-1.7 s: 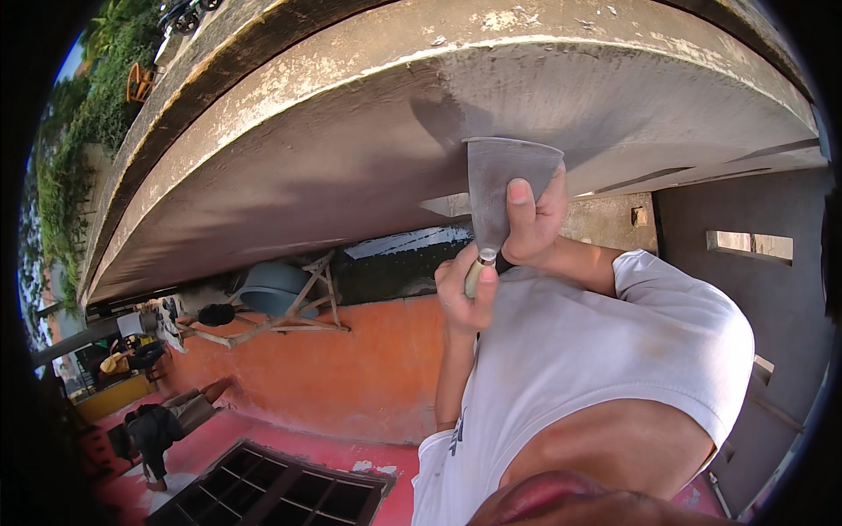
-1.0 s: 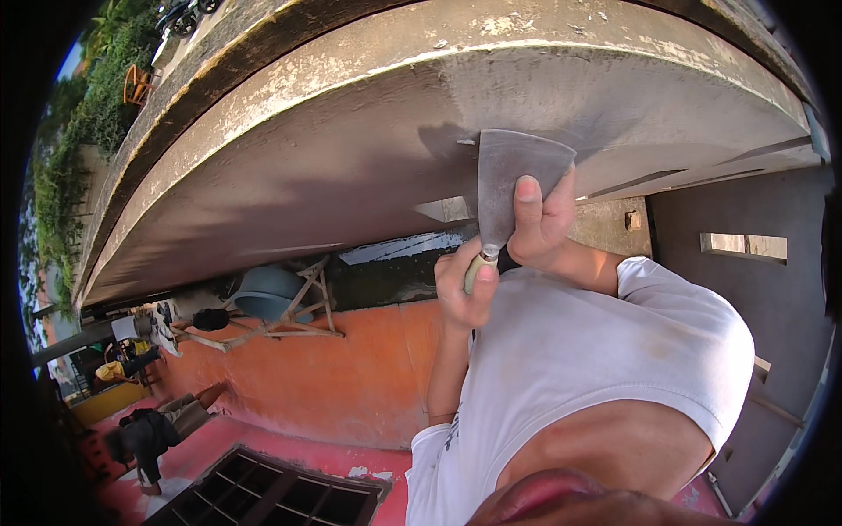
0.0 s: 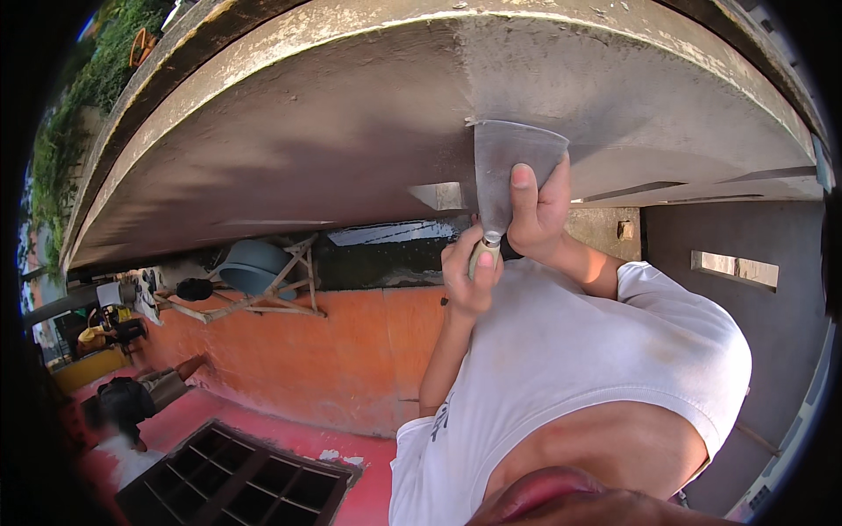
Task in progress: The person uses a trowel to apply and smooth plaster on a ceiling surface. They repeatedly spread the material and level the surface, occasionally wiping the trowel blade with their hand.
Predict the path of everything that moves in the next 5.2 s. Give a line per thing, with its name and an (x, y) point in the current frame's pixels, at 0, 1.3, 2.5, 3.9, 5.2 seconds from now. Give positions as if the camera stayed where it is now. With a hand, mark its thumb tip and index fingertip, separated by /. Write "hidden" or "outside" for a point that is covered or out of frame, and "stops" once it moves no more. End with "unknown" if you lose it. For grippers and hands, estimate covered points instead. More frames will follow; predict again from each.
metal scraper with pale green handle: (504, 184) (574, 185) (569, 193) (580, 166) (575, 175)
left hand: (486, 252)/(496, 223) (519, 244)/(515, 215) (583, 244)/(550, 172) (612, 227)/(549, 160) (598, 231)/(543, 165)
right hand: (514, 172)/(518, 138) (581, 192)/(540, 190) (557, 199)/(546, 178) (573, 211)/(566, 179) (547, 190)/(538, 162)

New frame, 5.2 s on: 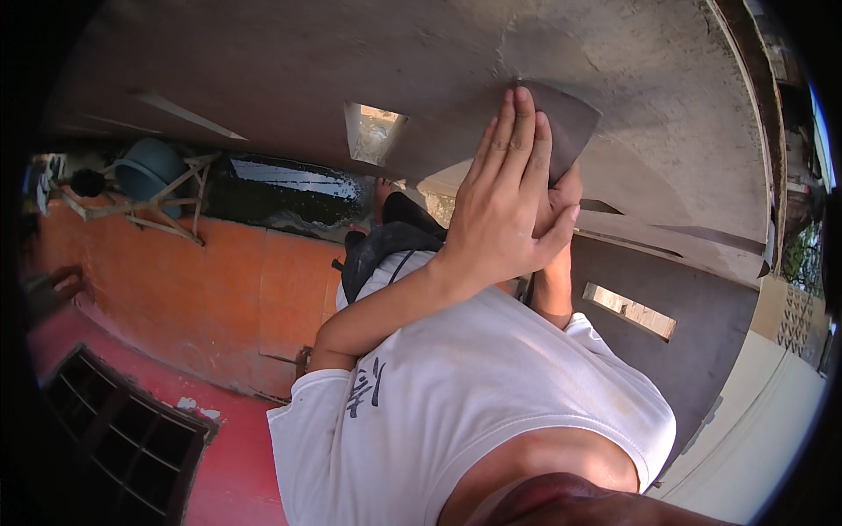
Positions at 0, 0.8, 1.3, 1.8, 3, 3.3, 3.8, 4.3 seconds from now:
metal scraper with pale green handle: (563, 146) (562, 146) (556, 140) (558, 143) (549, 127) (552, 147) (534, 131) (536, 140)
left hand: (565, 210)/(540, 120) (564, 215)/(542, 116) (560, 208)/(537, 105) (563, 211)/(537, 106) (578, 220)/(531, 99) (569, 222)/(533, 111) (550, 203)/(518, 100) (544, 209)/(523, 112)

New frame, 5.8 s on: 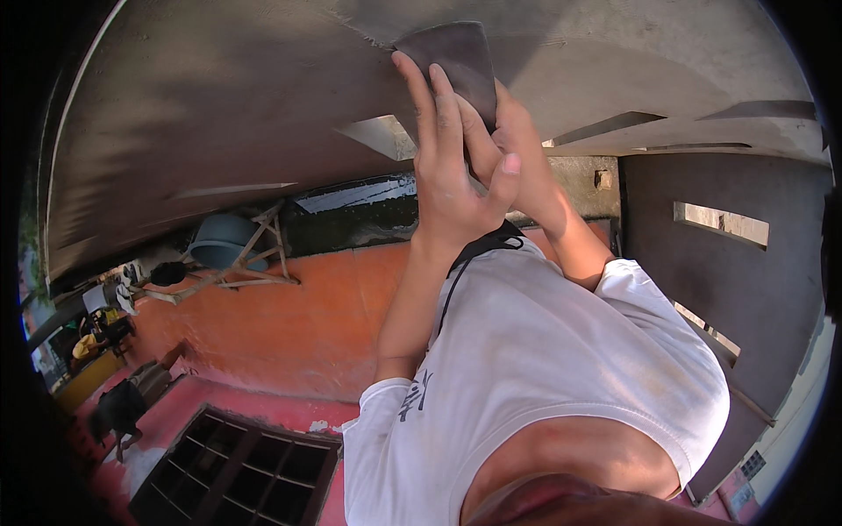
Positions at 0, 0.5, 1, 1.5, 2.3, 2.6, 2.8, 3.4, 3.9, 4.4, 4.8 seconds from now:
metal scraper with pale green handle: (472, 87) (452, 84) (443, 84) (444, 86) (428, 123) (409, 128) (467, 109) (448, 106) (423, 99) (430, 111) (436, 108)
left hand: (515, 157)/(427, 67) (491, 145)/(408, 60) (482, 139)/(398, 60) (468, 133)/(392, 57) (377, 117)/(390, 88) (376, 123)/(377, 92) (476, 155)/(434, 88) (469, 148)/(404, 76) (443, 138)/(371, 65) (423, 142)/(376, 85) (410, 98)/(456, 93)
right hand: (450, 115)/(441, 82) (434, 107)/(425, 81) (420, 107)/(413, 88) (416, 115)/(410, 89) (423, 138)/(411, 151) (446, 159)/(442, 101) (466, 153)/(456, 100) (479, 123)/(425, 123) (460, 119)/(401, 130) (468, 127)/(408, 138) (468, 121)/(409, 136)

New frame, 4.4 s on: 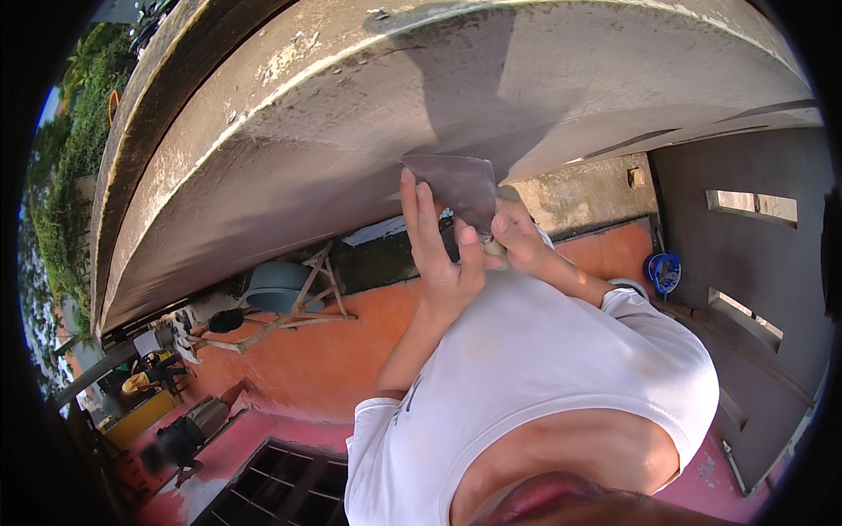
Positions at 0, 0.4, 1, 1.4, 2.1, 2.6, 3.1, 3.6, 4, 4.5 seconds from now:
metal scraper with pale green handle: (468, 201) (473, 192) (471, 186) (473, 185) (479, 187) (465, 185) (458, 188) (450, 186) (449, 189) (448, 182)
left hand: (466, 229)/(416, 182) (450, 195)/(487, 168) (437, 192)/(479, 185) (439, 191)/(481, 186) (441, 192)/(483, 188) (429, 191)/(475, 186) (413, 191)/(470, 187) (405, 189)/(469, 180) (396, 184)/(471, 193) (391, 183)/(471, 180)
right hand: (504, 216)/(452, 224) (503, 204)/(452, 217) (496, 205)/(488, 202) (499, 215)/(476, 191) (502, 216)/(486, 196) (496, 209)/(458, 189) (493, 213)/(449, 191) (491, 197)/(434, 174) (491, 207)/(437, 181) (490, 207)/(435, 183)

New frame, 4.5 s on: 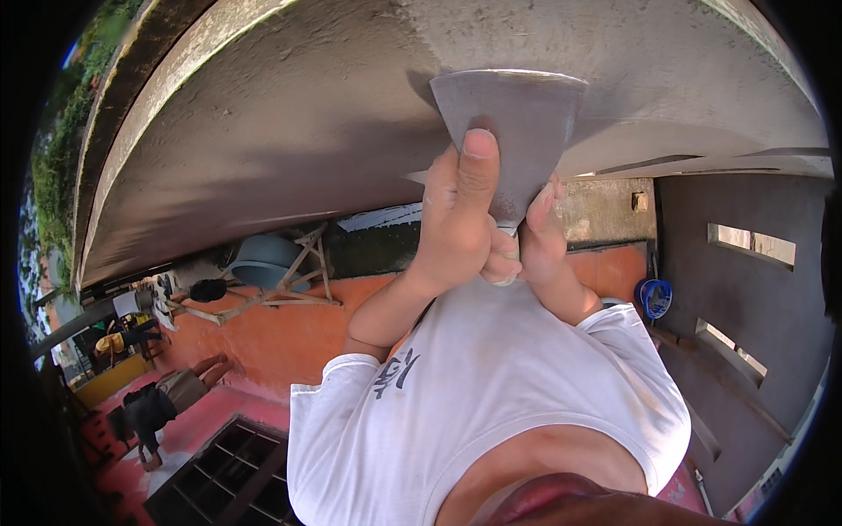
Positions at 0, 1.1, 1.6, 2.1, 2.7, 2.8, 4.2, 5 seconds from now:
metal scraper with pale green handle: (513, 155) (535, 163) (588, 149) (561, 149) (566, 167) (575, 162) (520, 142) (522, 166)
left hand: (474, 136)/(534, 159) (485, 120)/(554, 167) (493, 106)/(567, 178) (501, 115)/(563, 183) (491, 139)/(549, 196) (495, 134)/(554, 193) (422, 55)/(560, 158) (481, 134)/(544, 181)
right hand: (548, 191)/(490, 157) (578, 218)/(499, 177) (617, 229)/(542, 165) (622, 218)/(535, 168) (609, 222)/(554, 162) (607, 224)/(549, 164) (575, 205)/(475, 162) (563, 205)/(488, 162)

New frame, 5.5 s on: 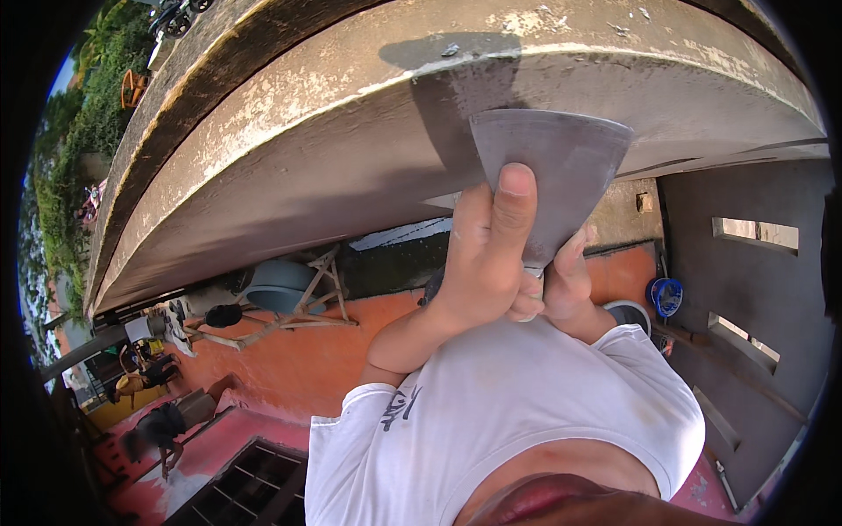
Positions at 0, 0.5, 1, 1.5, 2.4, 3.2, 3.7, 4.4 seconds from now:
metal scraper with pale green handle: (546, 191) (539, 205) (541, 201) (533, 199) (533, 199) (532, 207) (531, 190) (532, 202)
right hand: (577, 237)/(503, 201) (571, 234)/(513, 209) (567, 231)/(511, 207) (565, 231)/(509, 211) (567, 231)/(512, 206) (563, 234)/(515, 208) (567, 227)/(512, 200) (559, 231)/(510, 206)

